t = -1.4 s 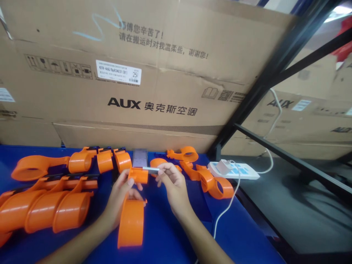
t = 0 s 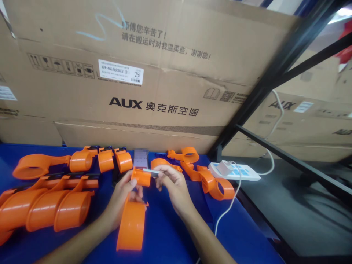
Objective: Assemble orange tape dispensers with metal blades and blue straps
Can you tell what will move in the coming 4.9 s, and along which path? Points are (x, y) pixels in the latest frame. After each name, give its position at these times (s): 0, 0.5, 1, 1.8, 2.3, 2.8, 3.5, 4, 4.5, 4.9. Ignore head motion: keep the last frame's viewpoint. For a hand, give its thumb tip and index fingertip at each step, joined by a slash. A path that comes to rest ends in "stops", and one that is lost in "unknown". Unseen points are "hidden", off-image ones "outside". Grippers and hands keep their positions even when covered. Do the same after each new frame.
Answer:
orange tape dispenser: (133, 212) (133, 212) (134, 214) hidden hidden hidden (138, 214) (135, 218) stops
black blade cover: hidden hidden hidden hidden hidden (140, 186) (143, 176) (140, 179) stops
right hand: (158, 172)/(155, 169) (157, 172)/(153, 168) (154, 173)/(150, 170) (147, 182)/(142, 178) (135, 201)/(129, 191) (148, 188)/(141, 182) (150, 183)/(145, 170) (151, 184)/(144, 174) (163, 170)/(166, 161) (161, 172)/(164, 159)

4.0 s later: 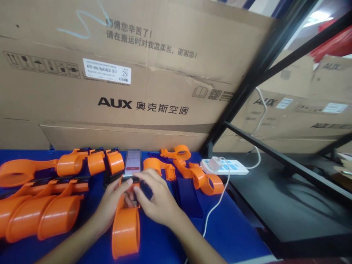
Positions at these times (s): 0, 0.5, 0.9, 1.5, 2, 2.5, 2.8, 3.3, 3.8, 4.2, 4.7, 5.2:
black blade cover: (131, 179) (130, 178) (130, 178) (130, 176) (135, 182) (132, 181) (132, 179) (129, 175) (129, 176) (126, 177) (125, 173) (124, 173)
orange tape dispenser: (157, 168) (157, 168) (153, 167) (146, 193) (148, 196) stops
small blue plastic clip: hidden hidden hidden hidden hidden hidden hidden (151, 165) (146, 172) (139, 177) (134, 175) (133, 174)
left hand: (133, 179)/(134, 182) (132, 179)/(131, 184) (132, 178)/(131, 184) (131, 178)/(131, 183) (136, 181)/(137, 189) (133, 178)/(134, 188) (133, 178)/(133, 189) (130, 176)/(132, 181) (134, 181)/(134, 175) (133, 181)/(129, 172) (131, 178)/(127, 167) (129, 177)/(123, 168)
right hand: (141, 183)/(134, 173) (154, 169)/(158, 160) (153, 171)/(156, 158) (155, 197)/(144, 179) (162, 165)/(159, 158) (166, 170)/(162, 160) (165, 170)/(162, 162) (153, 169)/(157, 150) (145, 175)/(145, 170) (142, 181)/(136, 171) (140, 184)/(135, 168) (139, 185)/(134, 168)

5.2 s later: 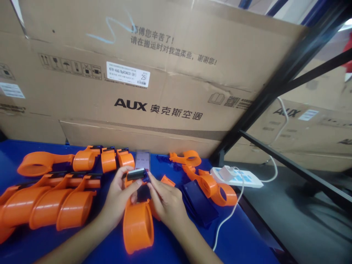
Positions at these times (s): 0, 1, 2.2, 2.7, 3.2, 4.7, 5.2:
orange tape dispenser: (137, 216) (141, 216) (137, 230) (135, 234) hidden hidden (130, 225)
black blade cover: (136, 175) (136, 175) (147, 186) hidden hidden hidden hidden
orange tape dispenser: (160, 197) (160, 197) hidden hidden (155, 197) (176, 180) (175, 175)
small blue plastic clip: (146, 176) (146, 176) (148, 199) (148, 198) hidden hidden (125, 183)
left hand: (142, 179)/(134, 169) (142, 180)/(139, 173) (151, 205)/(155, 177) (148, 196)/(156, 181) unknown
right hand: (151, 188)/(147, 170) (155, 190)/(150, 170) (152, 190)/(154, 176) (158, 183)/(155, 182) (149, 196)/(150, 181) (182, 170)/(180, 168) (192, 177)/(191, 171)

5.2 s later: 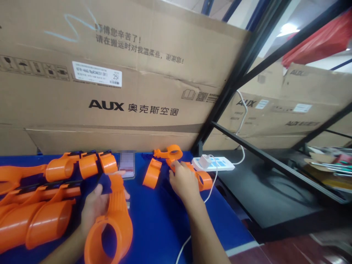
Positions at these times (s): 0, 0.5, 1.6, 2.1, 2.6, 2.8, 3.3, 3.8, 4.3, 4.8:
orange tape dispenser: (111, 224) (112, 226) hidden (118, 216) (126, 204) (128, 199) (129, 198) (128, 198) (126, 192) (123, 179)
small blue plastic clip: (105, 184) (108, 185) hidden (105, 183) (109, 182) (111, 182) (111, 182) (112, 182) (109, 189) hidden
blue strap: hidden hidden (142, 191) (126, 184) (131, 181) (132, 180) (132, 179) (130, 180) (131, 181) (126, 189)
left hand: (104, 182)/(122, 187) (107, 183)/(125, 178) unknown
right hand: (173, 169)/(173, 164) (169, 179)/(172, 169) (138, 186)/(139, 180) (129, 195)/(123, 177) (135, 187)/(130, 175) (136, 186)/(131, 174) (136, 186)/(132, 174) (134, 188)/(130, 175) (133, 189)/(131, 172) (135, 197)/(128, 177)

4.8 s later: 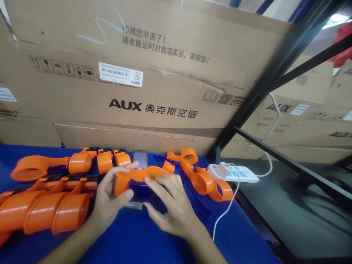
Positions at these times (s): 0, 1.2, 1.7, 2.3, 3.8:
orange tape dispenser: (140, 180) (142, 216) (142, 198) (190, 163) (136, 197)
black blade cover: hidden (118, 182) (122, 168) (197, 147) hidden
orange tape dispenser: (168, 169) (168, 169) (168, 169) (171, 178) (162, 169)
blue strap: (143, 191) (138, 184) (136, 179) (195, 152) (141, 183)
left hand: (130, 186)/(127, 170) (125, 192)/(134, 176) (123, 175)/(131, 170) (171, 191)/(166, 166) (138, 224)/(139, 209)
right hand: (151, 201)/(146, 179) (156, 188)/(141, 192) (145, 205)/(147, 174) (199, 160)/(192, 158) (164, 177)/(164, 167)

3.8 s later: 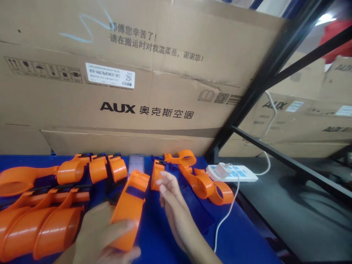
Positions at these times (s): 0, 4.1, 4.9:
orange tape dispenser: hidden (105, 207) (123, 225)
thin metal blade: hidden (138, 194) (152, 178)
left hand: (133, 240)/(133, 225) (105, 177)/(112, 180) (127, 190)/(134, 195)
right hand: (160, 184)/(161, 173) (146, 196)/(143, 200) (156, 181)/(153, 175)

